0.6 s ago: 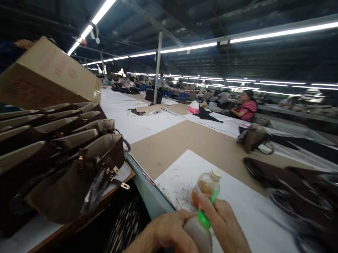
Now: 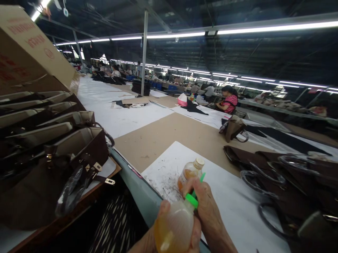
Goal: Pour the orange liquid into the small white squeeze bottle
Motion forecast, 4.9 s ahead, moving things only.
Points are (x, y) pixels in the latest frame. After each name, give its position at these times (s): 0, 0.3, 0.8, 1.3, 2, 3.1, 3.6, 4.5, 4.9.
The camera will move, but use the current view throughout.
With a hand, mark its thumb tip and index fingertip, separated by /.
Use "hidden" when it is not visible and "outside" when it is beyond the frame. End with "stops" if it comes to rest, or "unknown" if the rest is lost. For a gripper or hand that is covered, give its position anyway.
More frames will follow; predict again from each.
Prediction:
small white squeeze bottle: (174, 228) (173, 229) (182, 211) (173, 201) (171, 181) (166, 180) stops
green nozzle cap: (192, 200) (212, 194) (266, 174) (238, 202) (223, 217) hidden hidden (224, 215) (224, 215)
clear plastic bottle of orange liquid: (190, 176) (190, 176) (190, 176) (190, 176) (190, 176) hidden hidden (199, 180) (196, 183)
left hand: (165, 199)/(190, 241) (168, 216)/(192, 231) (189, 236)/(188, 207) (179, 213)/(178, 191) (175, 186)/(172, 172) (201, 167)/(197, 164) (202, 166)/(197, 161) (203, 180)/(207, 174) (204, 180)/(206, 170)
right hand: (197, 174)/(189, 197) (221, 173)/(206, 194) (265, 151)/(231, 173) unknown

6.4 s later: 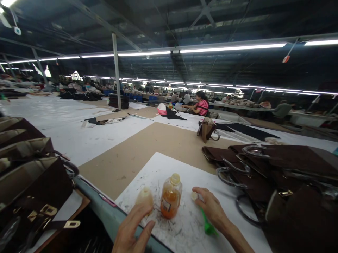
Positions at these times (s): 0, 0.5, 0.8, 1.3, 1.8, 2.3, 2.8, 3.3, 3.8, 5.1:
small white squeeze bottle: (144, 199) (144, 199) (146, 202) (146, 199) (145, 201) (147, 204) (128, 220) outside outside outside
clear plastic bottle of orange liquid: (171, 197) (171, 197) (170, 196) (167, 191) (173, 195) (179, 216) (187, 232) (132, 236) outside outside
left hand: (152, 223)/(151, 211) (143, 214)/(135, 193) (148, 214)/(139, 190) (149, 210)/(141, 191) (150, 214)/(142, 191) (149, 217)/(145, 194) (133, 240)/(135, 209) outside outside outside
right hand: (198, 200)/(192, 191) (186, 207)/(190, 189) (166, 208)/(182, 184) (160, 200)/(177, 187) (170, 201)/(174, 189) (184, 229)/(176, 200) outside/(182, 210) outside/(141, 208) (95, 251)/(83, 228) outside

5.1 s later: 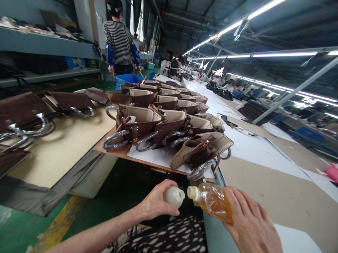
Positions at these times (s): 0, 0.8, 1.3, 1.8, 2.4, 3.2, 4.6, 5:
clear plastic bottle of orange liquid: (213, 202) (212, 201) (213, 202) (215, 203) (216, 202) (218, 201) (229, 201) (230, 200)
right hand: (231, 211)/(225, 191) (229, 207)/(223, 192) (231, 209)/(224, 193) (232, 208)/(226, 193) (232, 209)/(228, 193) (236, 208)/(230, 191) (258, 217)/(243, 191) (258, 215)/(244, 190)

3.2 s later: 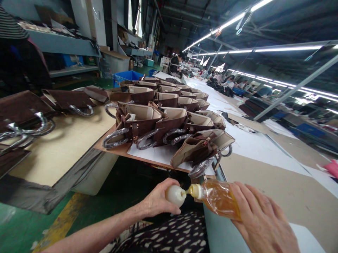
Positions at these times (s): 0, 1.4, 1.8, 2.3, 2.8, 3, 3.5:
clear plastic bottle of orange liquid: (219, 198) (231, 198) (231, 197) (233, 197) stops
right hand: (237, 205)/(231, 188) (259, 214)/(245, 188) (259, 212)/(246, 187) (261, 212)/(248, 188) (261, 212)/(249, 187) (262, 212)/(248, 186) (267, 215)/(250, 184)

